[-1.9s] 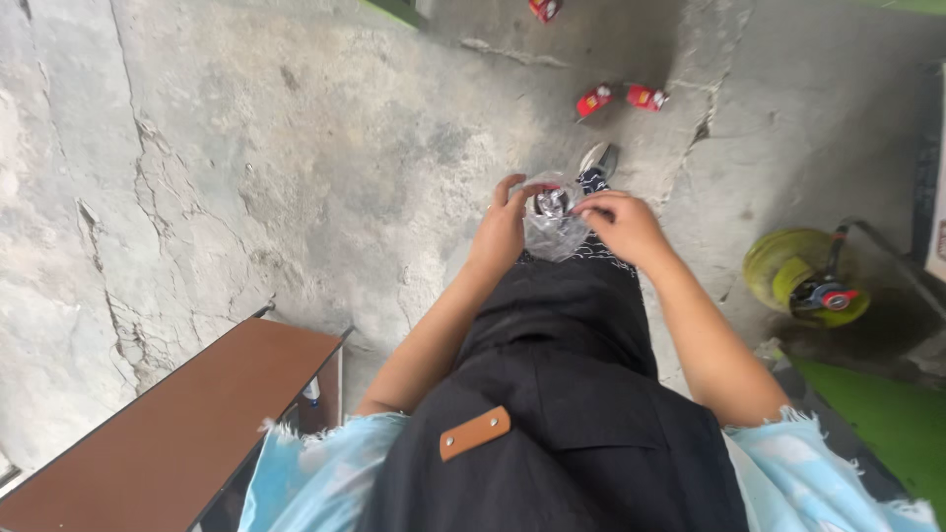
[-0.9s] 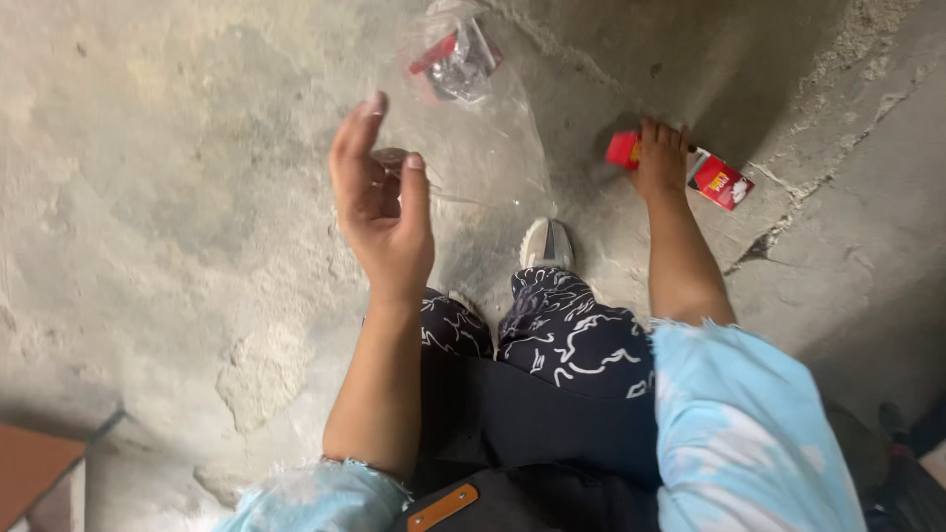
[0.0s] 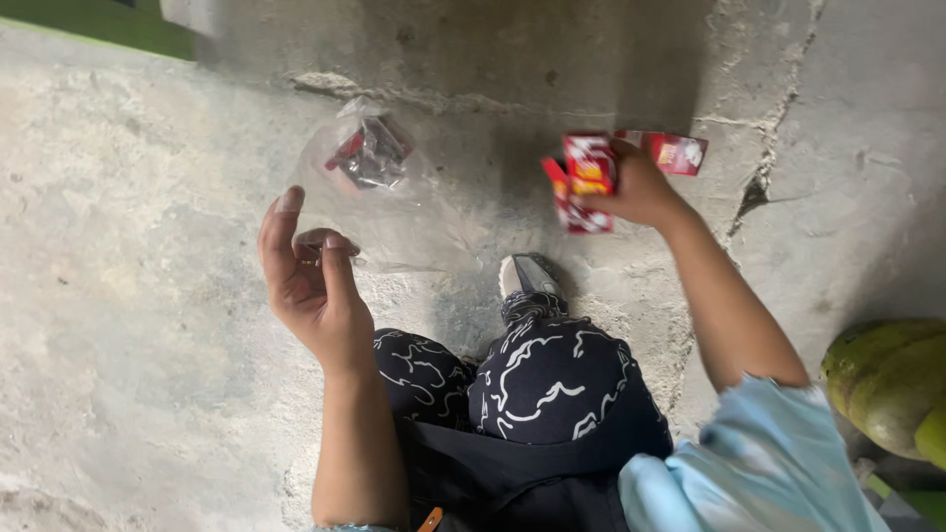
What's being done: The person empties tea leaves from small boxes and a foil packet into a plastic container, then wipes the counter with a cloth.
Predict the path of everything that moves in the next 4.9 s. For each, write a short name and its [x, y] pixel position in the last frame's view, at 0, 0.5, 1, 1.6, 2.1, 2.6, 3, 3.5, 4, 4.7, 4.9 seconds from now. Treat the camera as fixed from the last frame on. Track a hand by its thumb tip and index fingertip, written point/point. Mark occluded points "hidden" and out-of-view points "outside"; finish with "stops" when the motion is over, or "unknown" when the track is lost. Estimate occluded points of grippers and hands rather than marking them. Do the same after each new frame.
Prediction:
clear plastic bag: [384, 185] [430, 198] [415, 207] [415, 270] outside outside outside outside outside outside outside
small red tea box: [588, 174] [562, 243] [571, 197] [601, 188] outside outside outside outside outside outside outside
small red tea box: [673, 152] [673, 152] [648, 163] [727, 190] outside outside outside outside hidden hidden hidden
small red tea box: [569, 207] [596, 249] [591, 225] [658, 209] outside outside outside outside hidden hidden hidden
left hand: [331, 239]/[291, 199] [374, 238]/[362, 197] [383, 242]/[377, 206] [461, 319]/[452, 280] outside outside outside outside outside outside outside
right hand: [576, 206]/[583, 157] [580, 235]/[584, 215] [579, 186]/[603, 187] [739, 153]/[726, 102] outside unknown

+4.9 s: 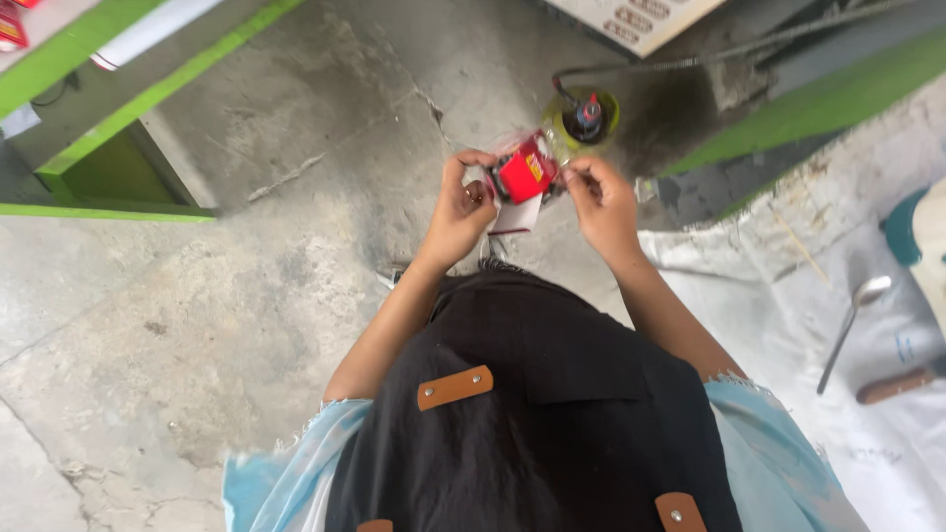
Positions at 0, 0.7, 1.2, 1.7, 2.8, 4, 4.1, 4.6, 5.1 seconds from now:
clear plastic bag: [520, 185] [548, 206] [478, 163] [480, 182] [456, 195] [39, 156] [41, 150] outside outside
small red tea box: [523, 171] [547, 195] hidden hidden hidden hidden hidden hidden hidden
left hand: [494, 210]/[495, 164] [531, 179]/[518, 192] [576, 224]/[570, 217] [561, 206]/[560, 199] [537, 154]/[537, 151] [65, 24]/[135, 23] [87, 31]/[135, 14] [320, 38]/outside outside
right hand: [569, 176]/[568, 173] [579, 180]/[577, 151] [543, 168]/[553, 152] [526, 190]/[507, 145] [519, 184]/[513, 144] [281, 165]/[245, 66] [281, 156]/[264, 86] outside outside

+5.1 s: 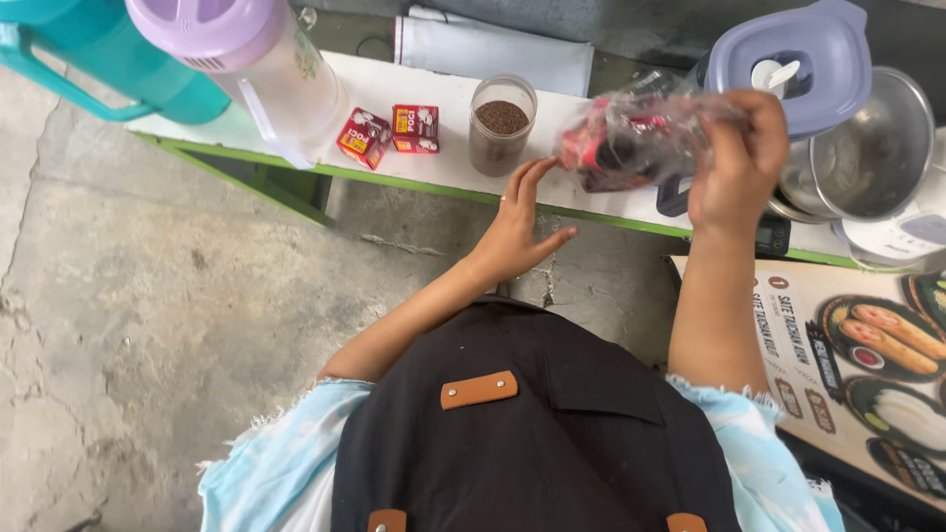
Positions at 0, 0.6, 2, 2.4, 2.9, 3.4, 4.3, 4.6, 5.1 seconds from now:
clear plastic bag: [643, 140] [615, 105] [603, 167] stops
red Poci tea box: [415, 129] [415, 129] [415, 129] [339, 151] [332, 197] [364, 157] [373, 187] [369, 166] [388, 187]
left hand: [576, 239]/[550, 160] [570, 206]/[556, 170] [406, 212]/[395, 182] [354, 159]/[360, 101] [373, 229]/[392, 136] [409, 201]/[404, 136] [403, 214]/[401, 171] [403, 205]/[403, 163] [406, 222]/[411, 173]
right hand: [714, 114]/[726, 104] [659, 115]/[659, 94] [470, 257]/[459, 252] [409, 266]/[402, 259] [441, 230]/[440, 194] [398, 208]/[447, 165] [479, 208]/[478, 175] [446, 225]/[433, 213] [432, 220]/[446, 195]

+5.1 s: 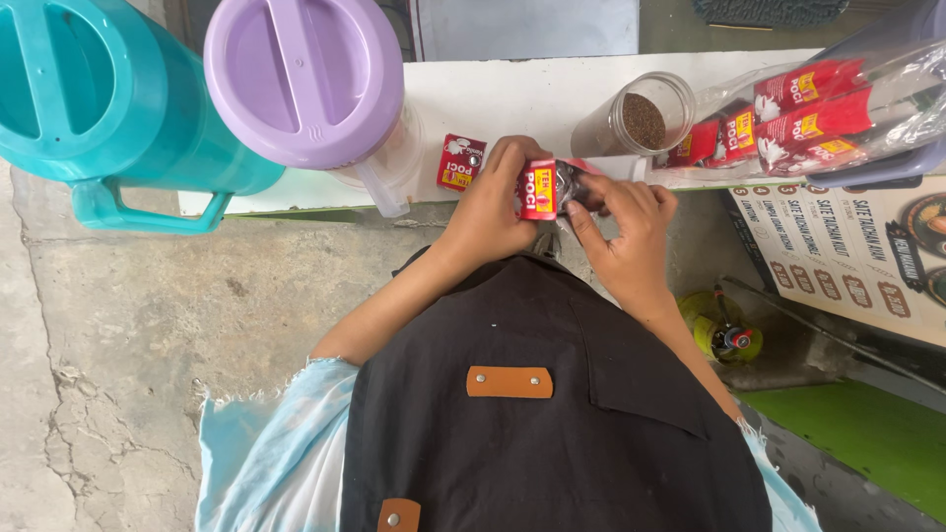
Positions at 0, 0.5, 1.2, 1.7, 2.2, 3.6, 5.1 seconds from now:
red Poci tea box: [547, 189] [534, 176] [537, 132] [537, 140] stops
silver foil tea packet: [571, 185] [590, 191] [626, 184] [597, 192] [578, 203] [587, 171] [579, 214]
left hand: [535, 213]/[539, 160] [538, 205]/[546, 154] [535, 162]/[527, 95] [582, 241]/[586, 144] [583, 224]/[590, 178] [569, 199]/[577, 184] [587, 225]/[584, 194]
right hand: [569, 208]/[580, 178] [625, 207]/[641, 207] [653, 196]/[674, 195] [627, 180]/[638, 179] [606, 206]/[625, 197] [606, 170]/[617, 153] [601, 199]/[605, 192]

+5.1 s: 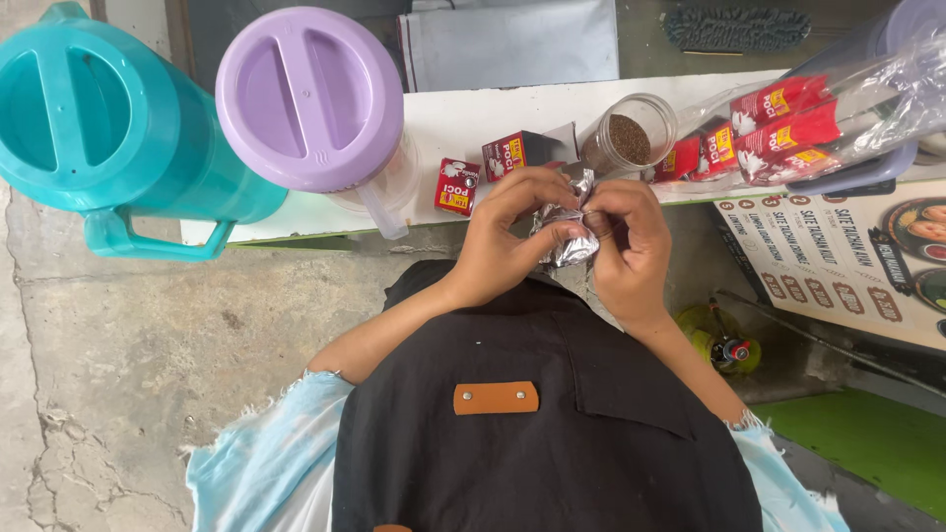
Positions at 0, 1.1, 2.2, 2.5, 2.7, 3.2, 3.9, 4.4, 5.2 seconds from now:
silver foil tea packet: [569, 225] [545, 290] [543, 305] [559, 265] [569, 238] [597, 235] [671, 238] [682, 175] [605, 133]
left hand: [577, 235]/[573, 205] [539, 293]/[546, 273] [543, 296]/[546, 281] [557, 255]/[556, 242] [550, 207]/[552, 202] [573, 229]/[605, 217] [646, 245]/[646, 229] [564, 145]/[574, 124] [556, 139]/[558, 128]
right hand: [590, 210]/[593, 203] [602, 288]/[606, 277] [585, 331]/[590, 322] [589, 278]/[598, 260] [604, 247]/[612, 244] [630, 237]/[633, 228] [651, 281]/[647, 222] [674, 192]/[716, 152] [617, 150]/[629, 81]

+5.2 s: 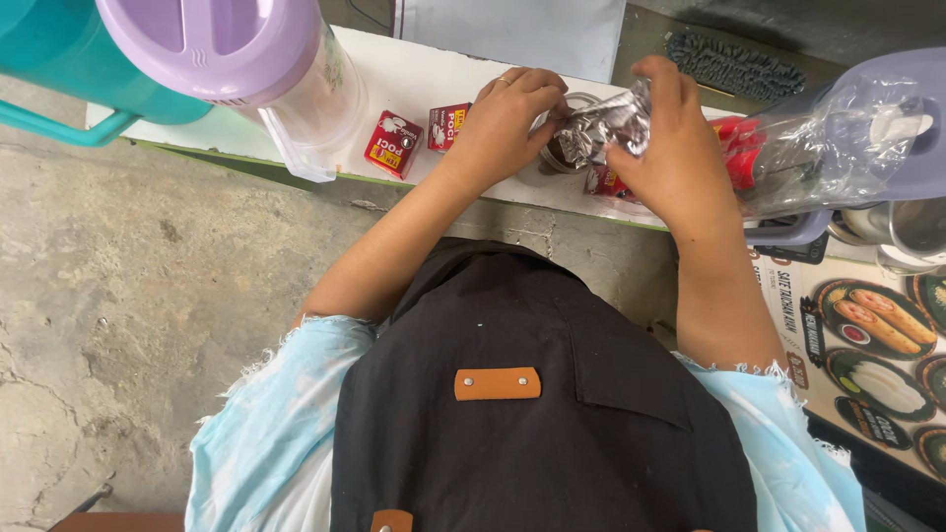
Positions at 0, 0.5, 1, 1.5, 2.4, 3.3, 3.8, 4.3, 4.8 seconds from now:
red Poci tea box: [449, 126] [449, 126] [449, 126] [449, 126] [449, 126] [449, 126] [498, 138] [498, 118] [511, 127]
silver foil tea packet: [603, 127] [601, 114] [609, 116] [609, 105] [619, 99] [633, 98] [632, 124] [700, 103] [610, 87]
left hand: [552, 124]/[557, 112] [548, 125]/[548, 113] [552, 133]/[544, 132] [582, 107]/[594, 75] [627, 140]/[623, 43] [598, 145]/[587, 33] [502, 173]/[498, 125] [502, 108]/[495, 89] [537, 159]/[520, 81]
right hand: [611, 148]/[639, 79] [612, 113]/[637, 99] [635, 116]/[646, 97] [641, 111]/[661, 91] [649, 113]/[670, 95] [654, 117]/[681, 84] [682, 123]/[700, 102] [760, 119]/[793, 94] [665, 120]/[692, 88]

